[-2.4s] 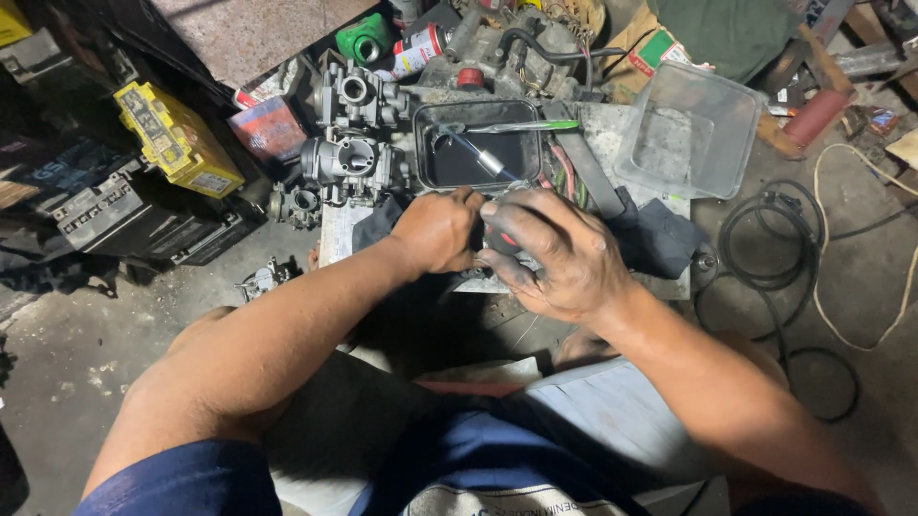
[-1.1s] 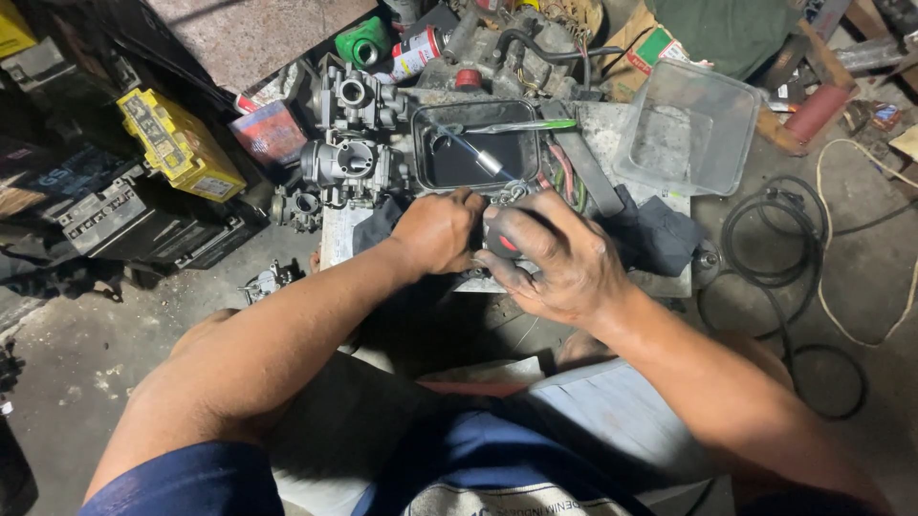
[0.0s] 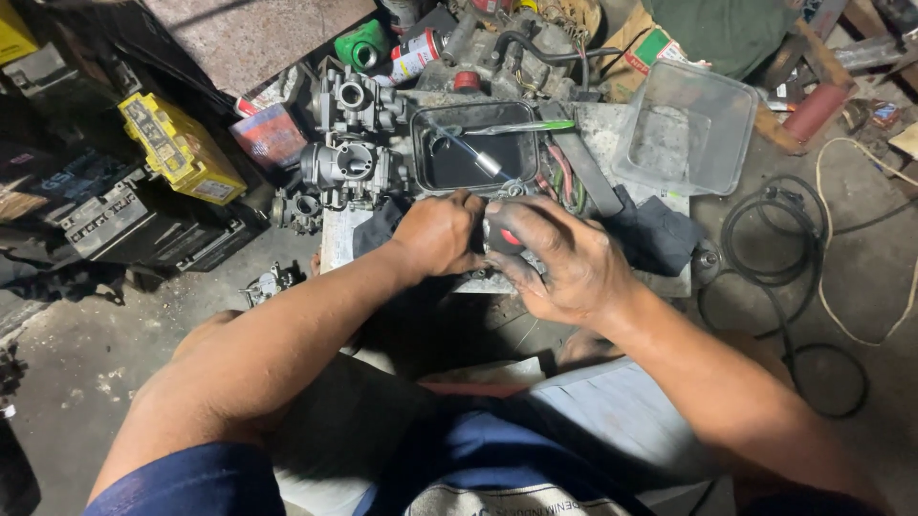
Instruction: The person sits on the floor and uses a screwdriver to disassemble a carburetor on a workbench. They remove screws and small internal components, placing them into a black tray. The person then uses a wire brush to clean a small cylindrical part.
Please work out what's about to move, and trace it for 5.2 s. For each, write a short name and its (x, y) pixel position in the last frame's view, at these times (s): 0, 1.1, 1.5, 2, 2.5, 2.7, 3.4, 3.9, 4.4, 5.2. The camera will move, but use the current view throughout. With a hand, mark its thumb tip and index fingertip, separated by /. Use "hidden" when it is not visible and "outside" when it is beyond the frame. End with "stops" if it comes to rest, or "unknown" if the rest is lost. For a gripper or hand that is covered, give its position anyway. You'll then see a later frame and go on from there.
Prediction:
black and red screwdriver: (506, 235) (511, 232) (516, 234) (518, 229) (537, 192) (554, 165) (559, 157) (514, 228) (536, 201) (515, 241)
small silver carburetor: (483, 244) (487, 231) (488, 233) (491, 226) (496, 215) (504, 212) (506, 222) (489, 236) (497, 229) (493, 244)
left hand: (476, 265)/(469, 210) (483, 266)/(468, 209) (481, 264)/(467, 208) (481, 264)/(467, 210) (484, 256)/(470, 201) (491, 253)/(464, 196) (484, 256)/(474, 198) (469, 265)/(473, 201) (481, 271)/(468, 213) (486, 270)/(475, 212)
right hand: (501, 256)/(496, 207) (500, 251)/(504, 205) (501, 258)/(502, 209) (505, 252)/(515, 201) (507, 211)/(535, 154) (543, 189)/(576, 110) (544, 192)/(571, 100) (514, 258)/(491, 193) (530, 228)/(533, 163) (536, 259)/(503, 218)

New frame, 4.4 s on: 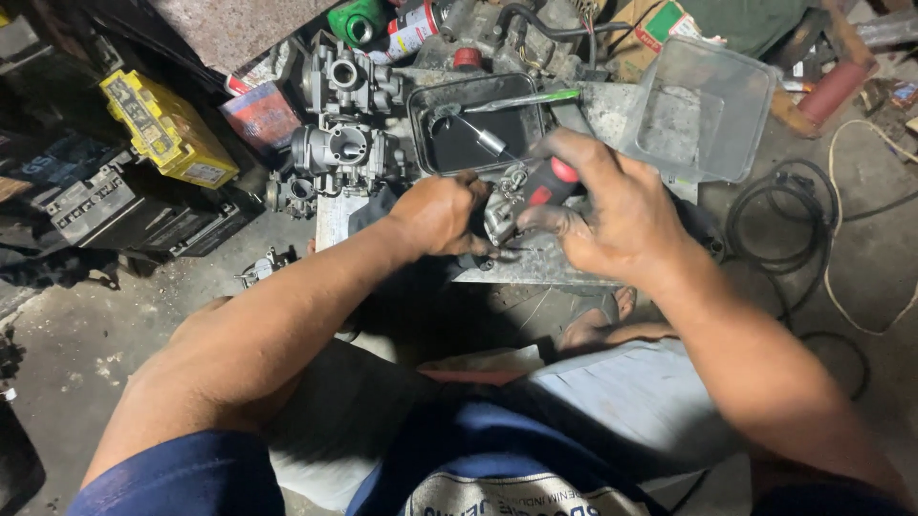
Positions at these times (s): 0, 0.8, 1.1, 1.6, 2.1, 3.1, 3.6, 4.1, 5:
black and red screwdriver: hidden (526, 214) (537, 234) hidden (765, 120) (616, 160) (636, 253) stops
small silver carburetor: (502, 212) (497, 227) (498, 228) (510, 214) (527, 222) (533, 207) (529, 204) (528, 205) (521, 214)
left hand: (484, 256)/(472, 195) (490, 255)/(479, 194) (485, 249)/(479, 196) (483, 249)/(479, 188) (483, 253)/(482, 193) (477, 250)/(451, 221) (458, 237)/(448, 224) (451, 229)/(447, 224) (449, 228)/(445, 219)
right hand: (538, 213)/(545, 144) (545, 245)/(512, 203) (527, 245)/(514, 199) (522, 244)/(517, 219) (616, 162)/(633, 145) (596, 212)/(620, 209) (565, 215)/(570, 197) (566, 213)/(562, 208) (582, 177)/(584, 166)

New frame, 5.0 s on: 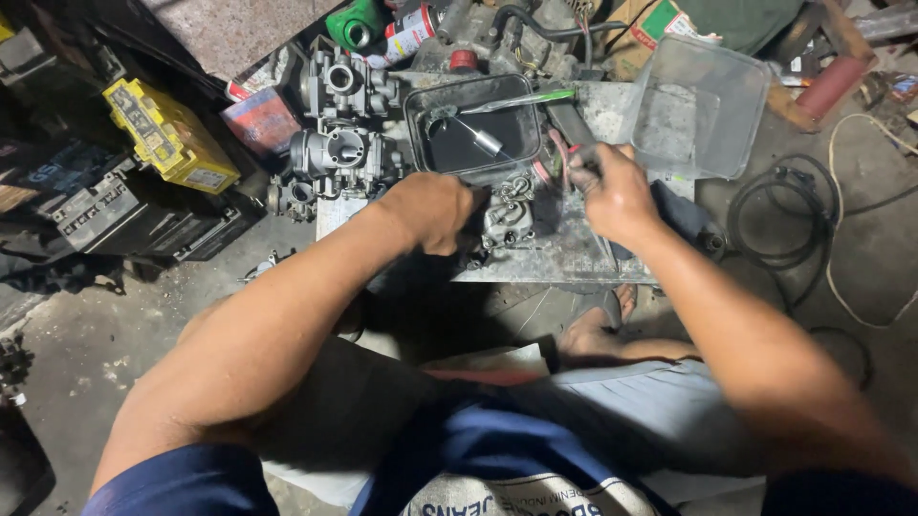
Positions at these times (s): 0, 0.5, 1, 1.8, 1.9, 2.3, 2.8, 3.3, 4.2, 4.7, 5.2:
small screw with spring: hidden (598, 150) (565, 164) (530, 164) (530, 165) (539, 170) (540, 152) (538, 158) (535, 173) (532, 222) (502, 235)
left hand: (442, 232)/(437, 223) (440, 232)/(435, 223) (439, 220)/(438, 211) (521, 172)/(517, 154) (519, 173)/(515, 155) (525, 174)/(517, 163) (515, 164)/(506, 157) (518, 171)/(513, 161) (514, 187)/(507, 173) (489, 213)/(500, 171) (464, 241)/(508, 179)
right hand: (574, 178)/(575, 166) (601, 144)/(598, 141) (570, 164)/(570, 158) (538, 160)/(540, 155) (537, 164)/(543, 151) (550, 144)/(551, 147) (561, 160)/(556, 151) (551, 165)/(551, 159) (549, 176)/(548, 166) (529, 233)/(527, 224) (510, 241)/(509, 226)

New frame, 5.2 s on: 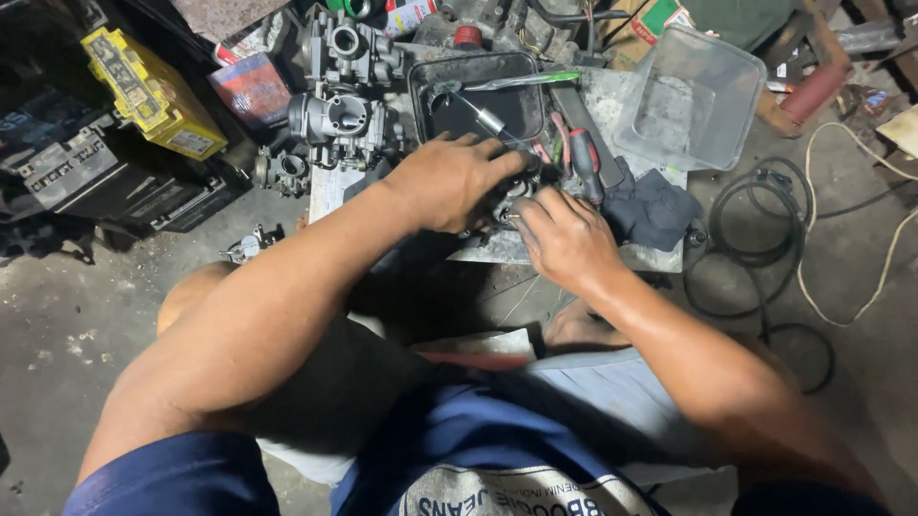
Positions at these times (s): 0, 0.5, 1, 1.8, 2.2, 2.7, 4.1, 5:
black and red screwdriver: (585, 165) (585, 165) (585, 165) (585, 165) (585, 165) (585, 165) (598, 139) (561, 138)
small silver carburetor: (508, 201) (510, 198) (510, 199) (510, 204) (513, 202) (517, 203) (527, 205) (527, 205)
left hand: (470, 218)/(520, 157) (474, 221)/(523, 160) (468, 227)/(527, 158) (471, 221)/(529, 160) (468, 216)/(526, 163) (475, 217)/(527, 163) (498, 127)/(509, 49) (534, 148)/(532, 108)
right hand: (518, 221)/(518, 206) (518, 225)/(512, 210) (523, 222)/(510, 212) (526, 225)/(520, 205) (525, 228)/(519, 219) (528, 228)/(520, 218) (615, 187)/(633, 178) (615, 161)/(606, 126)

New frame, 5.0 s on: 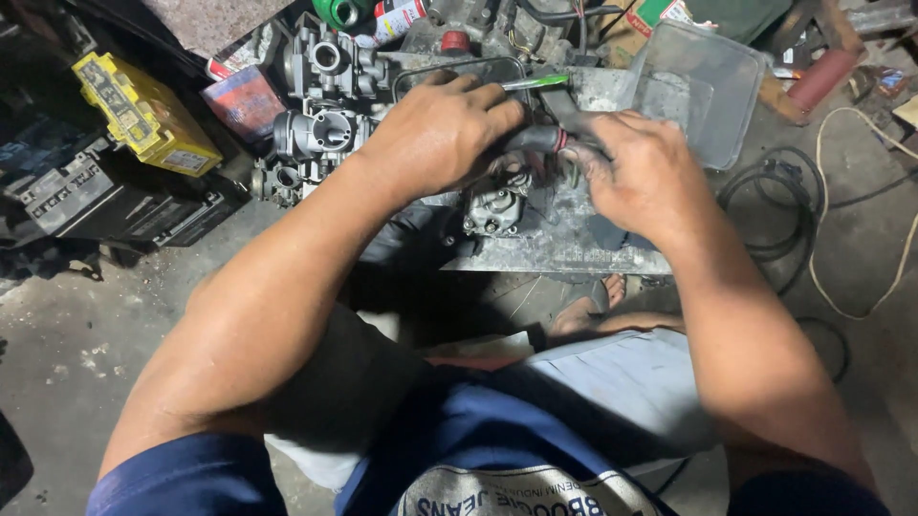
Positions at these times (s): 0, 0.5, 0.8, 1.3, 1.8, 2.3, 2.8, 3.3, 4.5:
black and red screwdriver: (536, 139) (518, 125) (517, 115) (522, 114) (509, 139) (550, 84) (563, 129) (616, 119) (556, 171)
left hand: (510, 150)/(505, 110) (498, 153)/(489, 99) (504, 145)/(492, 89) (509, 146)/(490, 92) (495, 161)/(480, 163) (548, 113)/(550, 54) (537, 150)/(578, 136) (473, 212)/(505, 110) (482, 231)/(484, 172)
right hand: (591, 159)/(580, 125) (636, 85)/(632, 87) (757, 42)/(720, 41) (722, 52)/(688, 55) (618, 123)/(620, 106) (579, 116)/(542, 111) (587, 163)/(547, 128) (576, 183)/(598, 117) (535, 200)/(529, 172)

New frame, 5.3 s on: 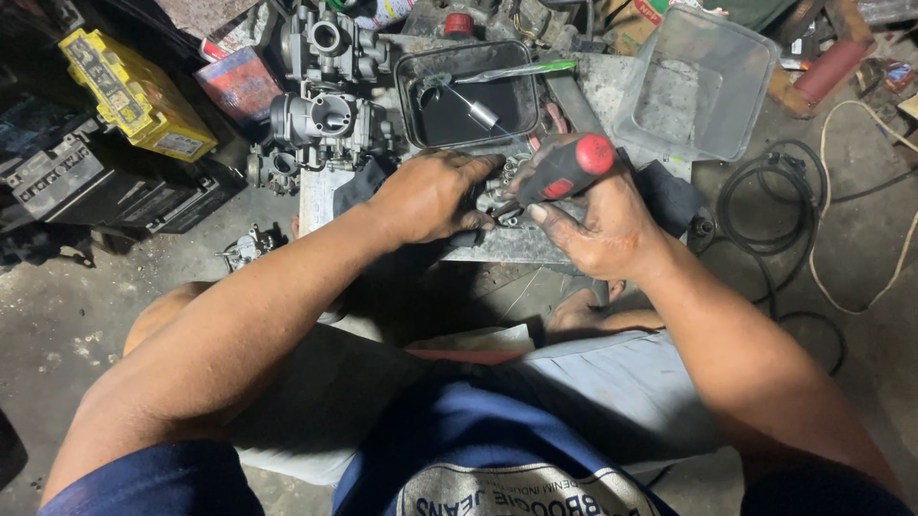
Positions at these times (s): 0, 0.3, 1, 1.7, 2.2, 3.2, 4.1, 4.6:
black and red screwdriver: (556, 172) (549, 189) (528, 181) (520, 193) (524, 197) (526, 197) (530, 192) (559, 182)
right hand: (540, 212)/(526, 195) (532, 218)/(526, 178) (513, 210)/(557, 112) (503, 221)/(515, 158) (507, 214)/(517, 161) (528, 217)/(518, 150) (503, 212)/(518, 133) (541, 208)/(554, 130)

